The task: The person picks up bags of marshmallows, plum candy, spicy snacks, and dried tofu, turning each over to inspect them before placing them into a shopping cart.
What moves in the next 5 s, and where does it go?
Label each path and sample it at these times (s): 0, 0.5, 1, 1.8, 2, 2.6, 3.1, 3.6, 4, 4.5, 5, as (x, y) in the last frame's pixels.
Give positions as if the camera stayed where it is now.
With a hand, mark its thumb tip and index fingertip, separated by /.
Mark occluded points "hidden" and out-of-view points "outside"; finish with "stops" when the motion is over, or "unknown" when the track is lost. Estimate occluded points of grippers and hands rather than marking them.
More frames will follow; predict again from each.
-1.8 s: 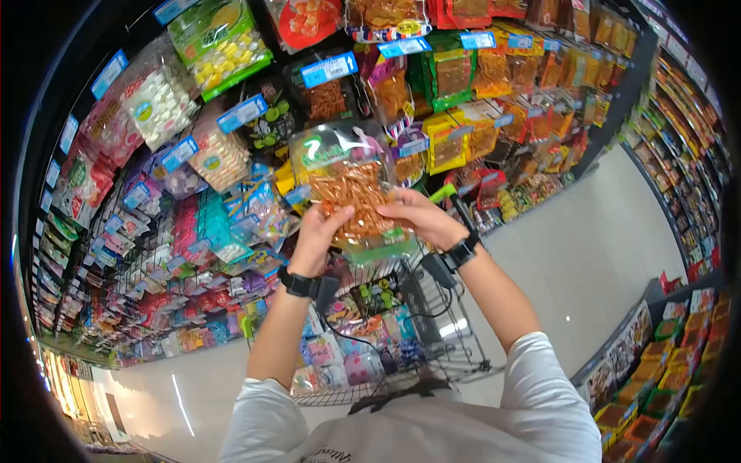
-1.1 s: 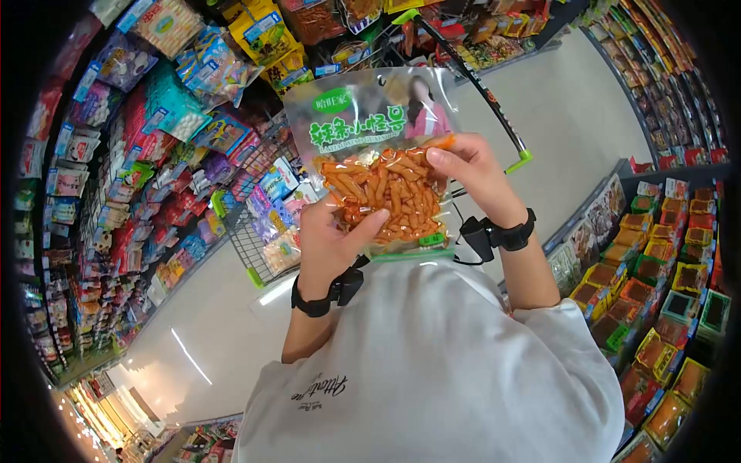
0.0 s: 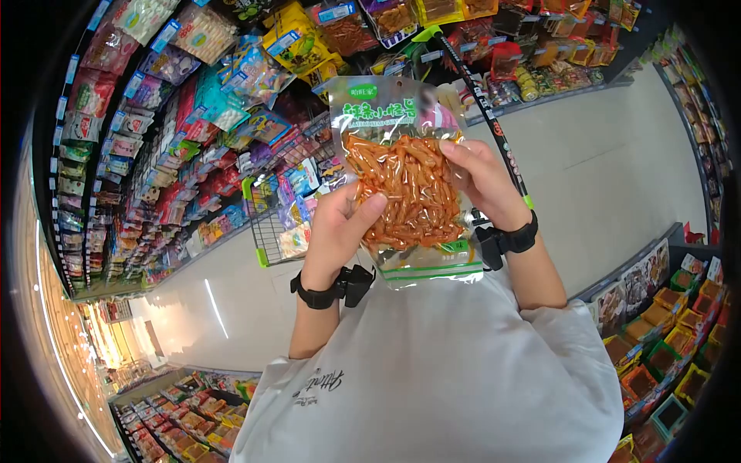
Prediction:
clear bag of spicy strips: (402, 183) (402, 182) (395, 170) (368, 167) (323, 166) (365, 186) (374, 193) (374, 204) (374, 201) (371, 189) (371, 194)
left hand: (381, 200)/(388, 186) (369, 185)/(383, 183) (356, 180)/(368, 172) (351, 199)/(329, 176) (383, 214)/(337, 169) (346, 230)/(347, 198) (333, 223)/(351, 194) (325, 221)/(342, 203) (327, 216)/(343, 202) (332, 217)/(341, 195) (325, 217)/(330, 193)
right hand: (444, 142)/(427, 156) (422, 153)/(400, 153) (420, 158)/(401, 156) (392, 166)/(379, 161) (359, 213)/(351, 180) (401, 156)/(387, 145) (408, 137)/(398, 146) (399, 143)/(389, 155) (401, 139)/(393, 150) (408, 145)/(396, 147) (423, 146)/(388, 159)

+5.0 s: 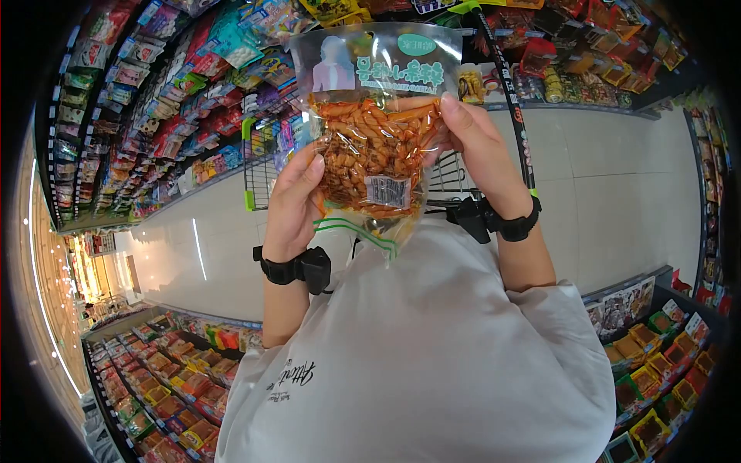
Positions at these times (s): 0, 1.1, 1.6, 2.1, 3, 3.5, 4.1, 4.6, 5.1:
clear bag of spicy strips: (374, 139) (372, 149) (362, 135) (377, 162) (404, 171) (433, 163) stops
wire shopping cart with green corners: (376, 125) (376, 125) (376, 125) (376, 125) (376, 125) (363, 130) (390, 145) (472, 111) (472, 111)
left hand: (318, 159)/(329, 136) (306, 184)/(314, 153) (323, 192)/(318, 164) (335, 190)/(342, 171) (374, 159)/(369, 149) (308, 188)/(307, 180) (324, 217)/(328, 215) (343, 22)/(350, 21) outside
right hand: (444, 99)/(400, 108) (394, 117)/(396, 138) (380, 125)/(370, 122) (392, 137)/(380, 131) (393, 139)/(401, 132) (423, 197)/(436, 197) (463, 199)/(466, 200) outside outside

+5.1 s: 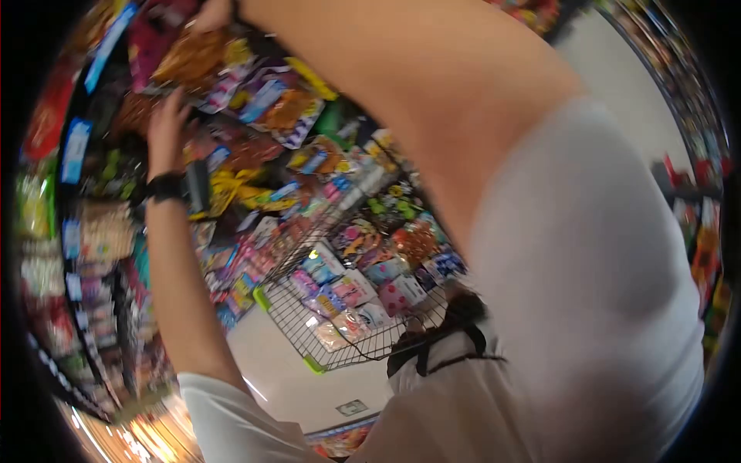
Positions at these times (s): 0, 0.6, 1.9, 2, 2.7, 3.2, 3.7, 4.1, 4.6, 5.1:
pink bag of dried tofu: (191, 58) (179, 74) outside outside (520, 459) (560, 442) (576, 398) (580, 377) (577, 367) (597, 332)
left hand: (181, 101)/(182, 90) (187, 86)/(196, 83) (365, 441)/(352, 430) (367, 443)/(355, 432) (454, 447)/(440, 425) (493, 444)/(481, 415) (503, 410)/(496, 376) (486, 385)/(489, 352) (493, 380)/(482, 345) (538, 368)/(556, 354)
right hand: (210, 52)/(222, 45) (170, 49)/(186, 37) (400, 457)/(400, 438) outside/(410, 447) (567, 407)/(556, 404) (604, 349)/(599, 334) (620, 279)/(618, 262) (631, 269)/(628, 258) (631, 261)/(623, 245) (586, 322)/(551, 282)

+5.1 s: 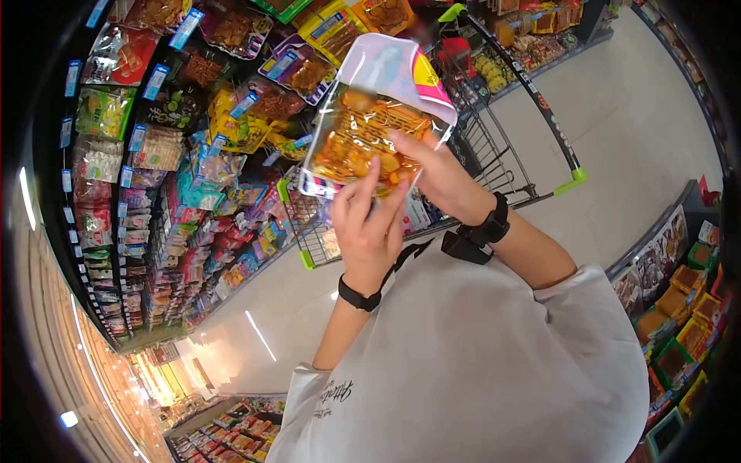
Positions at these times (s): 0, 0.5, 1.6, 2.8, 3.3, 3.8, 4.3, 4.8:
pink bag of dried tofu: (376, 122) (372, 161) (399, 184) (406, 160) (405, 180) (378, 156) (360, 246) (365, 207)
left hand: (394, 208)/(401, 187) (349, 234)/(348, 232) (372, 267)/(368, 261) (364, 222)/(361, 211) (360, 223)/(356, 205) (351, 224)/(347, 202) (357, 225)/(355, 207) (314, 221)/(311, 216)
right hand: (396, 135)/(380, 118) (409, 157)/(397, 124) (440, 134)/(425, 125) (482, 115)/(462, 106) (476, 121)/(455, 121) (447, 114)/(425, 107) (349, 184)/(339, 168) (409, 132)/(382, 148)

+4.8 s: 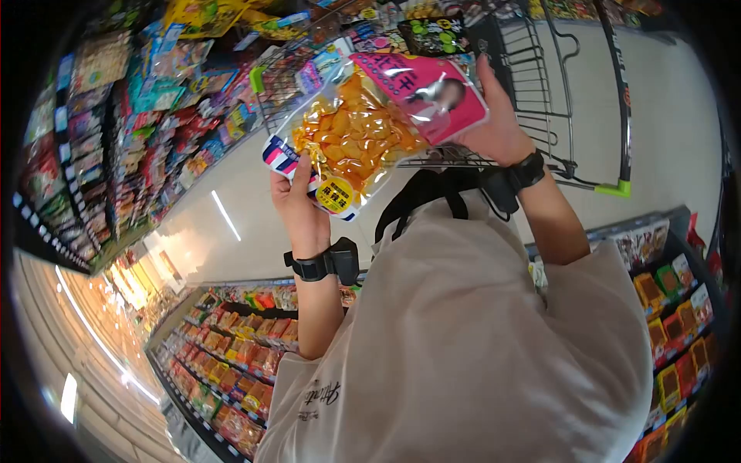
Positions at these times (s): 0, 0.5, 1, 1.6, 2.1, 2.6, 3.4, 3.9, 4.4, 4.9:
pink bag of dried tofu: (370, 127) (437, 116) (455, 115) (528, 101) stops
wire shopping cart with green corners: (423, 87) (423, 87) (423, 87) (423, 87) (423, 74) (466, 65) (491, 58) stops
left hand: (303, 159)/(297, 149) (389, 105)/(393, 104) (427, 117)/(422, 117) (386, 144)/(380, 137) (418, 172)/(396, 163) (380, 101)/(363, 94) unknown
right hand: (474, 61)/(424, 69) (481, 103)/(475, 90) (478, 115)/(489, 119) (645, 103)/(655, 81) (639, 135)/(642, 138) (698, 121)/(691, 93) unknown

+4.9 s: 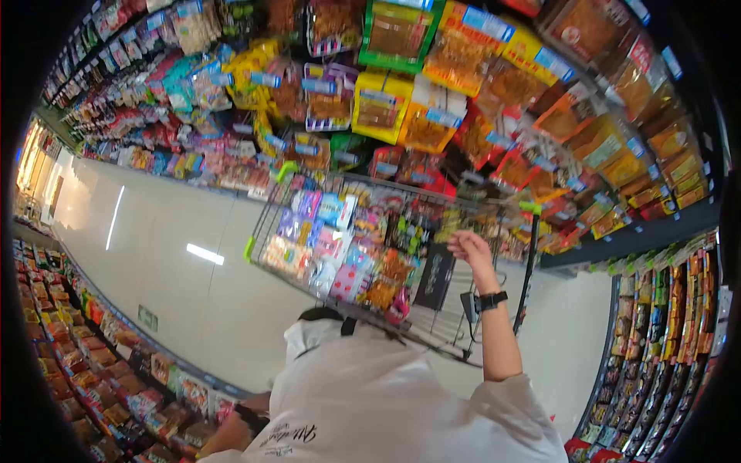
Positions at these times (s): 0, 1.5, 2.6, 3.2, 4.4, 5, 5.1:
green bag of dried tofu: (398, 32) (401, 27) (379, 173) (356, 177) (176, 135) (225, 199) (225, 195)
left hand: (269, 391)/(271, 381) (385, 29)/(383, 17) (365, 168)/(361, 145) (341, 171)/(332, 150) (175, 137)/(164, 138) (222, 189)/(232, 181) (222, 180)/(232, 175)
right hand: (465, 235)/(457, 232) (423, 49)/(439, 36) (444, 199)/(438, 192) (547, 414)/(545, 408) (415, 391)/(414, 392) (402, 362)/(400, 361) (399, 367)/(397, 367)

